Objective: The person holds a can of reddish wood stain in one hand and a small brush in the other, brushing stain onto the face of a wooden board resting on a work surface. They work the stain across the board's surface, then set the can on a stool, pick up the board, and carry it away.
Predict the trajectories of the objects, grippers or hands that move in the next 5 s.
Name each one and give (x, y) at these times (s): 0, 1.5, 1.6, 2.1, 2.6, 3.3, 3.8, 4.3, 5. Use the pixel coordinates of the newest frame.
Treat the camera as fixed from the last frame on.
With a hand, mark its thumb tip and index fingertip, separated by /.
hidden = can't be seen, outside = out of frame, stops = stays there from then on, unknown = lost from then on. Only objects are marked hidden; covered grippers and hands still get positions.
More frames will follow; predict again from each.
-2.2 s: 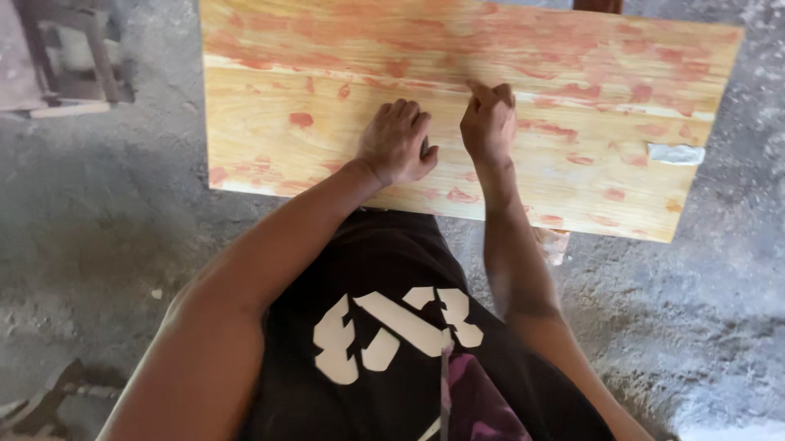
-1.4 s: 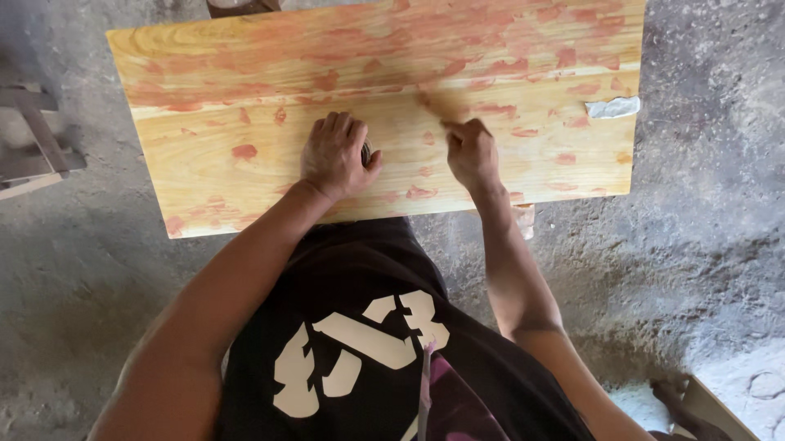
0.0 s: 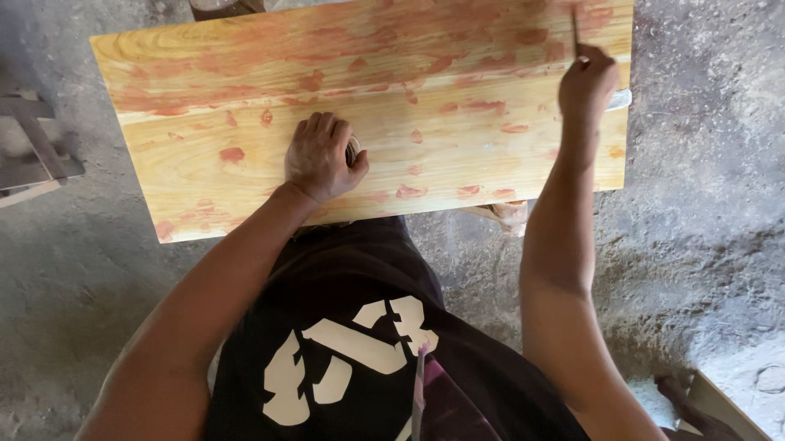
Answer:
small can of wood stain: (347, 152) (352, 156) (354, 155) (352, 159) (291, 208) (209, 290) (239, 299) (249, 326) (79, 334)
small paintbrush: (575, 34) (619, 4) (587, 6) (572, 35) (385, 206) (323, 289) (416, 322) (441, 256) (356, 226)
left hand: (363, 152)/(347, 134) (367, 161)/(352, 141) (367, 162)/(352, 142) (367, 155)/(352, 133) (315, 226)/(280, 178) (238, 288)/(192, 262) (263, 307)/(222, 265) (274, 331)/(225, 299) (127, 330)/(45, 316)
right hand: (586, 47)/(575, 32) (623, 17)/outside (621, 15)/outside (586, 58)/(571, 41) (407, 221)/(396, 207) (351, 314)/(323, 290) (432, 335)/(434, 326) (456, 269)/(449, 255) (359, 232)/(352, 214)

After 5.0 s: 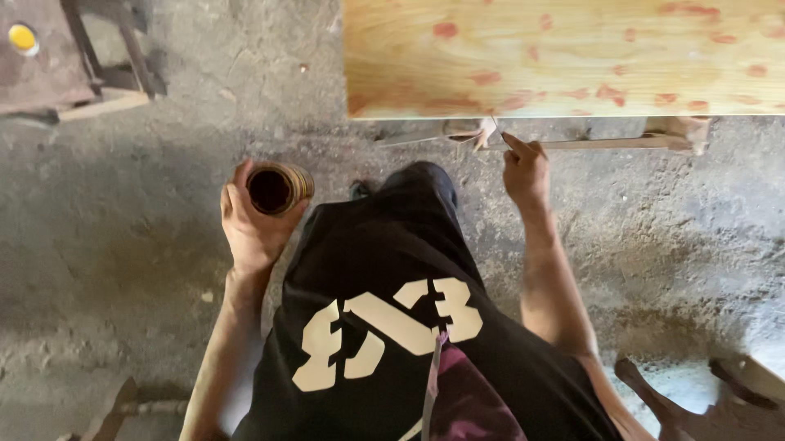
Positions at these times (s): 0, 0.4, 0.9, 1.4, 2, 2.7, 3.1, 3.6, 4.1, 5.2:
small can of wood stain: (276, 189) (207, 175) (79, 129) outside outside outside outside outside outside hidden
small paintbrush: (512, 142) (377, 127) (169, 30) (83, 16) outside outside outside outside hidden hidden
round can lid with yellow underside: (22, 38) (22, 38) (22, 38) (22, 38) (22, 38) outside outside outside outside hidden
left hand: (305, 202)/(249, 161) (232, 185)/(166, 152) (100, 140)/(33, 113) (21, 37)/outside outside outside outside outside (200, 123)/(204, 122) (645, 211)/(653, 195)
right hand: (515, 148)/(510, 129) (394, 136)/(389, 130) (187, 34)/(180, 26) (84, 18)/(82, 10) outside outside outside outside (223, 123)/(233, 133) (647, 271)/(657, 265)

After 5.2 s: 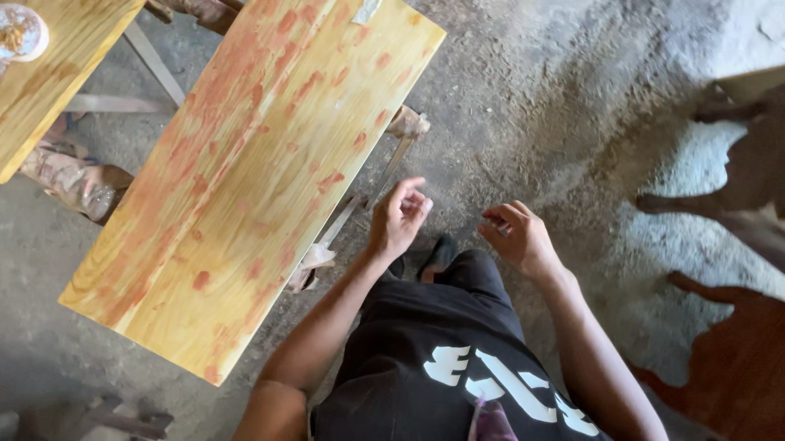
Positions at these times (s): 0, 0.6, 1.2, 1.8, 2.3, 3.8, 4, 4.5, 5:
long wooden board with reddish stain patches: (251, 178) (251, 178) (319, 52) outside outside outside outside outside outside
left hand: (426, 201)/(419, 184) (305, 215)/(307, 207) (318, 139)/(298, 128) outside outside outside outside outside unknown
right hand: (482, 228)/(485, 215) (421, 37)/(426, 4) outside outside outside outside outside outside outside

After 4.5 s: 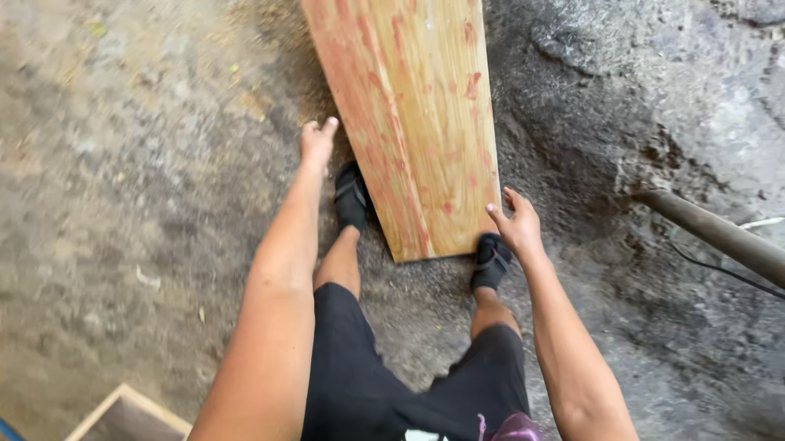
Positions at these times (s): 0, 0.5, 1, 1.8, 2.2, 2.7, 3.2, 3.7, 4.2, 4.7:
long wooden board with reddish stain patches: (411, 110) (427, 101) (751, 379) outside outside stops
right hand: (476, 195)/(500, 171) (470, 208)/(491, 193) outside outside outside outside outside outside outside outside

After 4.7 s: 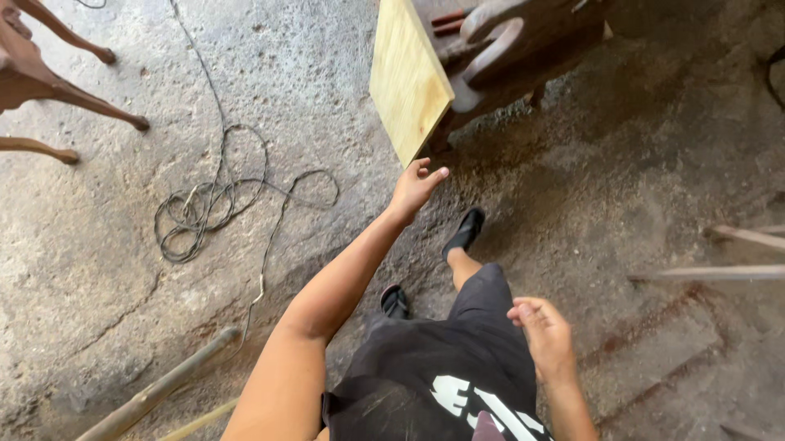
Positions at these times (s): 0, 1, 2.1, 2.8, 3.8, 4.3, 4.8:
shorter plain pale wooden board: (408, 80) (220, 89) (661, 14) outside outside outside outside
left hand: (450, 163)/(428, 152) (184, 182)/(173, 162) outside/(417, 15) outside outside outside outside
right hand: (524, 307)/(517, 301) (466, 159)/(467, 160) outside/(768, 206) outside outside outside outside

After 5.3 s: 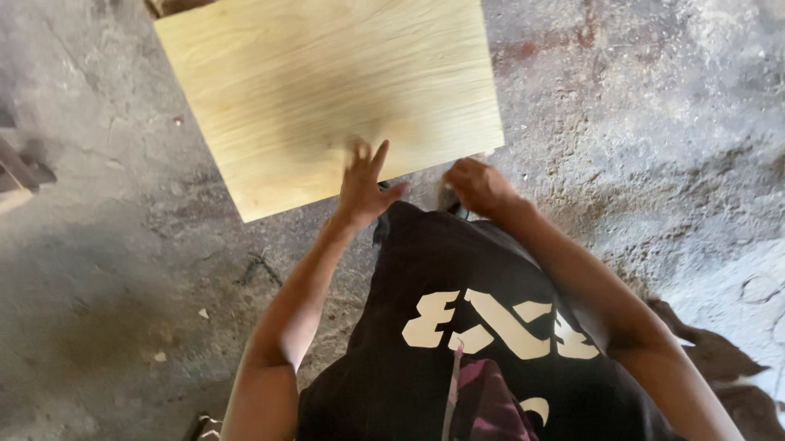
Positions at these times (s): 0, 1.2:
left hand: (406, 184)/(381, 142) (721, 205)/(724, 195)
right hand: (445, 181)/(444, 174) (722, 242)/(736, 234)

